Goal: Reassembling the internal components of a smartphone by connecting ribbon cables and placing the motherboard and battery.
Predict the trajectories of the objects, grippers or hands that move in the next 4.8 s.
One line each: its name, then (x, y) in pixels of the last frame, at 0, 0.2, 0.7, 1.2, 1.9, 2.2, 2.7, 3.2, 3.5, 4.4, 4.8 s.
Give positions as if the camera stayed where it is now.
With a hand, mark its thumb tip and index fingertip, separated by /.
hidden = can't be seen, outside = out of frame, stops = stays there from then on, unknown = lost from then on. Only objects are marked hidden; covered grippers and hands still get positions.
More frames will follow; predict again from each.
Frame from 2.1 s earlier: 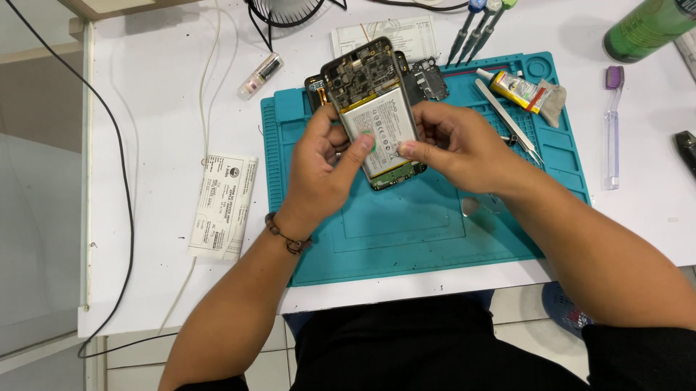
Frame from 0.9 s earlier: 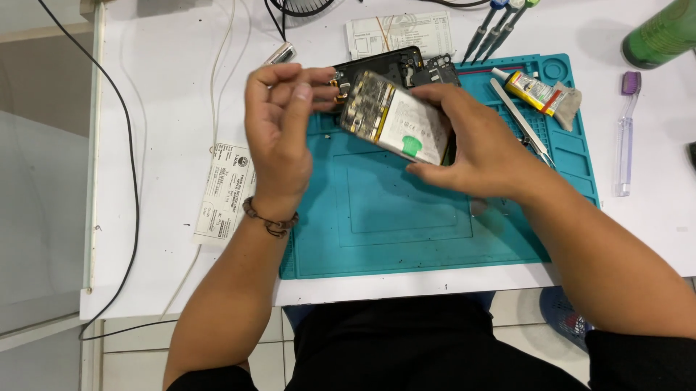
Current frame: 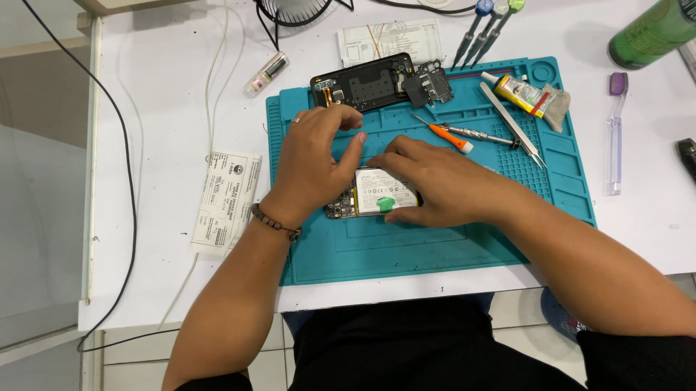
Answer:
left hand: (361, 133)/(361, 122) (367, 142)/(368, 132) (378, 178)/(385, 156) (385, 175)/(381, 177) (382, 177)/(370, 183) (385, 175)/(375, 185) (384, 175)/(380, 173) (378, 181)/(378, 172) (376, 218)/(371, 176) (356, 176)/(356, 149) (351, 164)/(349, 145)
right hand: (393, 218)/(375, 168) (388, 213)/(375, 169) (387, 206)/(386, 164) (397, 175)/(397, 166) (385, 164)/(400, 166) (394, 164)/(394, 159) (396, 167)/(400, 162) (396, 178)/(399, 170) (396, 215)/(397, 173) (428, 114)/(444, 90) (428, 97)/(435, 92)

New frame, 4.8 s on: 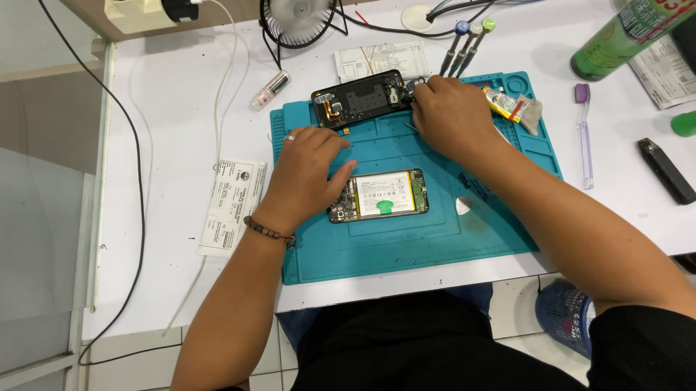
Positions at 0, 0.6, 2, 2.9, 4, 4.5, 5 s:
black motherboard cover plate: (414, 90) (357, 152) (320, 126) (325, 141) (335, 61) (353, 154) (335, 152)
left hand: (352, 163)/(349, 147) (340, 140)/(348, 130) (313, 129)/(300, 102) (320, 137)/(315, 104) (331, 63)/(340, 37) (350, 142)/(363, 122) (330, 137)/(340, 128)
right hand: (417, 105)/(423, 100) (379, 153)/(375, 153) (433, 135)/(435, 128) (424, 143)/(425, 134) (477, 43)/outside (428, 122)/(430, 115) (423, 139)/(425, 128)

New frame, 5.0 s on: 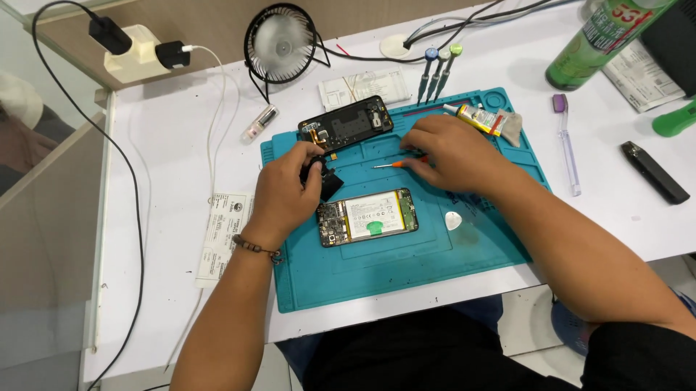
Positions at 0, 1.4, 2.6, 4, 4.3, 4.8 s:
black motherboard cover plate: (322, 178) (315, 177) (314, 178) (276, 162) stops
orange-handled screwdriver: (401, 164) (435, 141) hidden (448, 148) stops
silver precision screwdriver: hidden (429, 152) hidden (455, 166) stops
left hand: (313, 166)/(322, 156) (306, 160)/(312, 154) (305, 161)/(310, 154) (265, 145)/(270, 138) (266, 144)/(269, 136) (260, 143)/(264, 134)
right hand: (404, 160)/(405, 150) (437, 153)/(433, 146) (410, 166)/(408, 157) (371, 176)/(356, 171) (354, 182)/(325, 167) (354, 178)/(339, 172)

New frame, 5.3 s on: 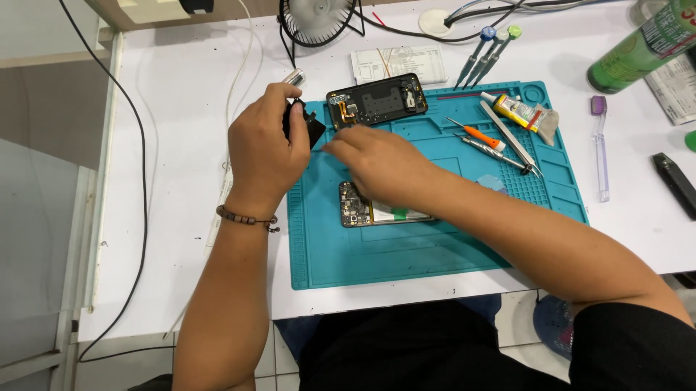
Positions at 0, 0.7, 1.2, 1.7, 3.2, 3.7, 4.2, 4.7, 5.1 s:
black motherboard cover plate: (307, 125) (312, 129) (316, 126) (320, 131) (301, 120) (281, 112) (283, 107) (378, 160) (377, 174)
left hand: (295, 106)/(299, 96) (300, 107)/(305, 100) (306, 109)/(312, 102) (310, 111)/(315, 103) (288, 102)/(293, 91) (264, 95)/(268, 81) (264, 92)/(265, 80) (365, 141)/(364, 134) (354, 135)/(352, 137)
right hand: (356, 160)/(334, 154) (426, 140)/(414, 130) (426, 132)/(416, 127) (417, 136)/(413, 133) (360, 166)/(330, 157) (359, 161)/(331, 159) (343, 155)/(312, 144) (387, 160)/(386, 148) (378, 167)/(377, 154)

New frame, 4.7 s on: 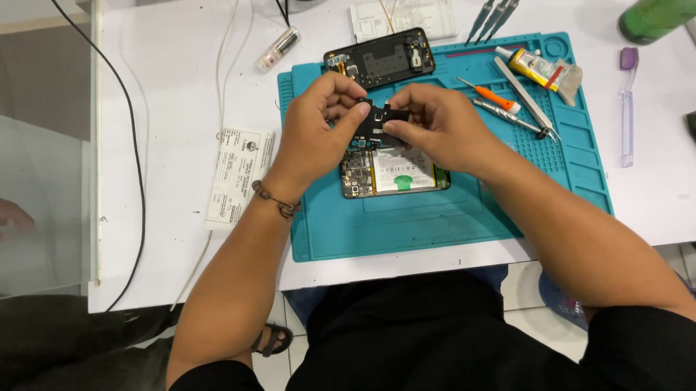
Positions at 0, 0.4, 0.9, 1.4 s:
black motherboard cover plate: (380, 127) (380, 143) (382, 131) (375, 153)
left hand: (365, 107)/(364, 99) (352, 100)/(351, 102) (342, 154)/(337, 150) (352, 201)/(352, 180)
right hand: (390, 127)/(389, 114) (381, 135)/(379, 121) (389, 126)/(386, 115) (382, 145)/(371, 123)

